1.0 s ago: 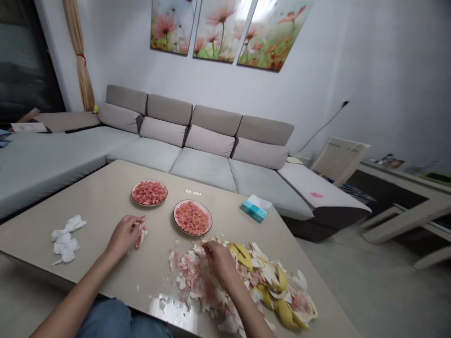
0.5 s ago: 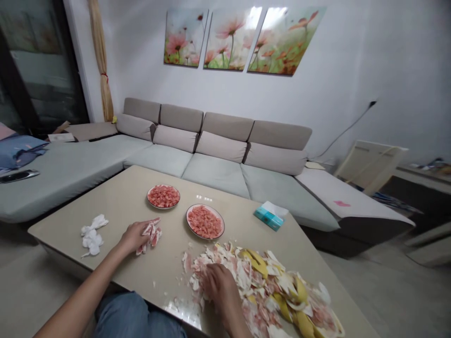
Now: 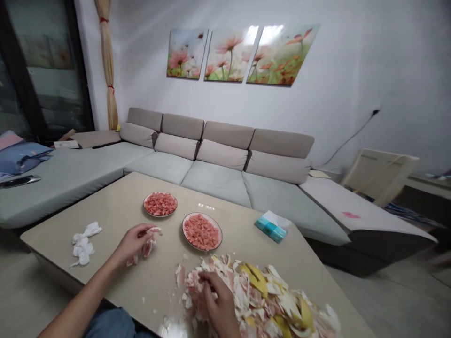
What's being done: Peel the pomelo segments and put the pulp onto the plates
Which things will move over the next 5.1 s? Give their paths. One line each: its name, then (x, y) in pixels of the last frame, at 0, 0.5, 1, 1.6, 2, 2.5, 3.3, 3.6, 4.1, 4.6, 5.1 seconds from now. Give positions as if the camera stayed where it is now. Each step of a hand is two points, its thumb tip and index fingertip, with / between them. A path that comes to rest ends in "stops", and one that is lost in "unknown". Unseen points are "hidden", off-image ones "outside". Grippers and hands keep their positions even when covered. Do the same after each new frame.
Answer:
pink pomelo segment: (153, 231) (202, 257) (206, 265) (204, 265) (204, 271) (196, 263) (201, 268) (201, 270) (203, 276) (202, 272) (196, 265)
left hand: (155, 231)/(158, 229) (204, 261)/(203, 250) (204, 269)/(210, 257) (205, 264)/(210, 261) (209, 267)/(211, 269) (196, 255)/(197, 251) (207, 272)/(209, 265) (203, 274)/(204, 269) (199, 272)/(206, 272) (199, 268)/(203, 265) (196, 254)/(198, 252)
right hand: (206, 281)/(198, 275) (205, 265)/(203, 263) (210, 270)/(205, 269) (217, 266)/(217, 273) (220, 269)/(218, 276) (211, 276)/(205, 280) (209, 271)/(206, 271) (210, 273)/(207, 274) (206, 276)/(206, 279) (212, 280)/(211, 284) (208, 276)/(205, 282)

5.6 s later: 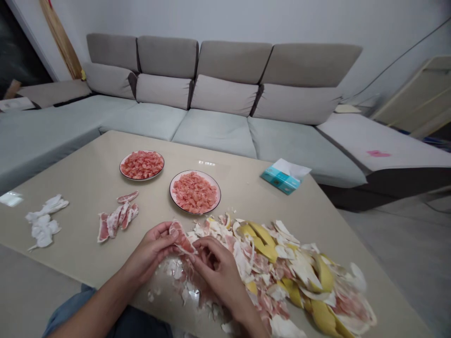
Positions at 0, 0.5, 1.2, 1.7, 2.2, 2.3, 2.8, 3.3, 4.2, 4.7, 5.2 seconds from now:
pink pomelo segment: (181, 239) (180, 244) (184, 252) (189, 258) (186, 245) (185, 246) (188, 252) (184, 251) (179, 240) (184, 243) (191, 246)
left hand: (181, 232)/(181, 230) (191, 250)/(190, 243) (186, 252)/(196, 247) (190, 260)/(201, 253) (179, 249)/(190, 240) (181, 251)/(193, 241) (188, 256)/(198, 247) (192, 251)/(195, 248) (181, 236)/(180, 232) (185, 237)/(187, 235) (194, 248)/(195, 243)
right hand: (193, 253)/(192, 249) (201, 248)/(194, 245) (197, 255)/(188, 248) (201, 253)/(197, 253) (209, 247)/(204, 245) (204, 250)/(198, 243) (198, 256)/(193, 246) (201, 256)/(200, 247) (216, 242)/(208, 237) (197, 246)/(194, 241) (201, 244)/(198, 240)

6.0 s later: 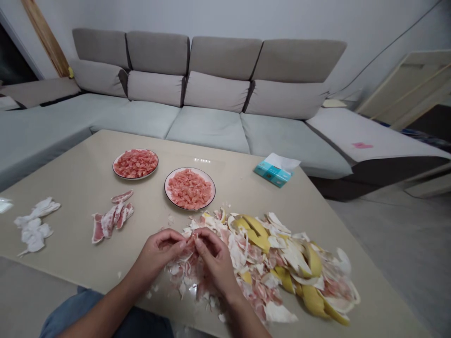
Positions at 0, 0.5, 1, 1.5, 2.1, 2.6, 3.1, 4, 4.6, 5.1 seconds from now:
pink pomelo segment: (187, 244) (183, 235) (184, 237) (186, 235) (187, 236) (189, 242) (189, 241) (190, 245) (192, 253) (189, 249)
left hand: (188, 242)/(187, 245) (183, 233)/(183, 237) (187, 241)/(184, 248) (184, 242)/(181, 250) (179, 238)/(178, 243) (184, 243)/(181, 239) (182, 242)/(182, 247) (186, 245)/(178, 250) (186, 247)/(180, 249) (182, 244)/(176, 247)
right hand: (196, 240)/(193, 236) (181, 252)/(191, 225) (189, 248)/(184, 234) (195, 243)/(186, 234) (192, 241)/(187, 236) (186, 246)/(187, 240) (188, 245)/(184, 242) (192, 247)/(189, 246) (199, 248)/(193, 257) (186, 257)/(191, 232)

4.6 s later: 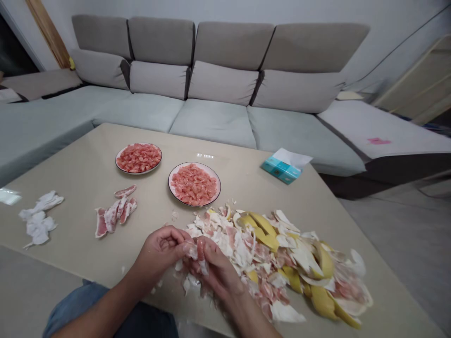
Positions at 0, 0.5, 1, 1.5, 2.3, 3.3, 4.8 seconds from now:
pink pomelo segment: (197, 252) (194, 247) (189, 244) (189, 248) (189, 254) (187, 245) (184, 247)
left hand: (192, 245)/(185, 247) (188, 242)/(181, 245) (188, 244)/(184, 249) (189, 242)/(184, 249) (184, 234)/(181, 240) (196, 249)/(197, 231) (191, 247)/(189, 243)
right hand: (206, 246)/(198, 255) (192, 255)/(196, 229) (192, 249)/(189, 234) (196, 245)/(188, 237) (199, 239)/(190, 232) (196, 244)/(189, 233) (199, 244)/(201, 241)

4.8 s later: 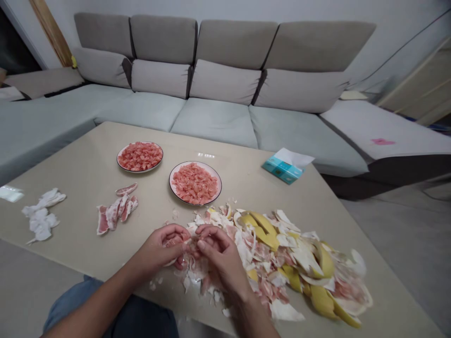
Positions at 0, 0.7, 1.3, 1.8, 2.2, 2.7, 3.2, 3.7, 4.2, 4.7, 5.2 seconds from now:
pink pomelo segment: (185, 244) (175, 235) (176, 234) (179, 237) (178, 238) (178, 238) (174, 234) (177, 235) (172, 237) (176, 245) (167, 236)
small piece of pink pomelo pulp: hidden hidden hidden hidden hidden (195, 233) (196, 194) hidden hidden hidden hidden
left hand: (191, 245)/(190, 240) (189, 236)/(187, 226) (183, 236)/(182, 227) (185, 238)/(187, 233) (187, 238)/(187, 236) (190, 237)/(190, 239) (186, 234)/(188, 234) (189, 240)/(190, 236) (179, 222)/(186, 220) (185, 228)/(195, 227) (172, 215)/(183, 218)
right hand: (199, 242)/(202, 239) (205, 217)/(205, 213) (186, 239)/(182, 234) (192, 236)/(189, 234) (193, 232)/(190, 230) (200, 228)/(194, 223) (195, 203)/(189, 190) (190, 229)/(187, 236) (201, 195)/(195, 193) (190, 231)/(186, 234) (203, 235)/(198, 240)

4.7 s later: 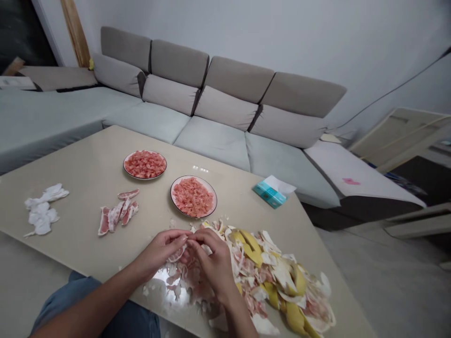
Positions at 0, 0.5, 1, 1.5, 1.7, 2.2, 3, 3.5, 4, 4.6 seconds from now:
pink pomelo segment: (178, 251) (170, 242) (179, 242) (184, 252) (185, 250) (184, 251) (175, 242) (175, 242) (177, 247) (179, 240)
small piece of pink pomelo pulp: hidden hidden hidden hidden hidden hidden (205, 247) (199, 203) hidden hidden
left hand: (188, 236)/(195, 236) (178, 224)/(185, 227) (189, 243)/(192, 230) (192, 257)/(192, 253) (191, 255)/(191, 251) (190, 255)/(190, 252) (189, 247)/(185, 241) (182, 233)/(182, 228) (186, 243)/(183, 238) (185, 238)/(183, 234)
right hand: (192, 240)/(188, 242) (203, 245)/(198, 248) (206, 252)/(201, 254) (196, 256)/(192, 255) (197, 253)/(195, 254) (196, 251)/(194, 252) (210, 242)/(206, 244) (201, 205)/(201, 200) (185, 248)/(182, 243) (189, 244)/(186, 243)

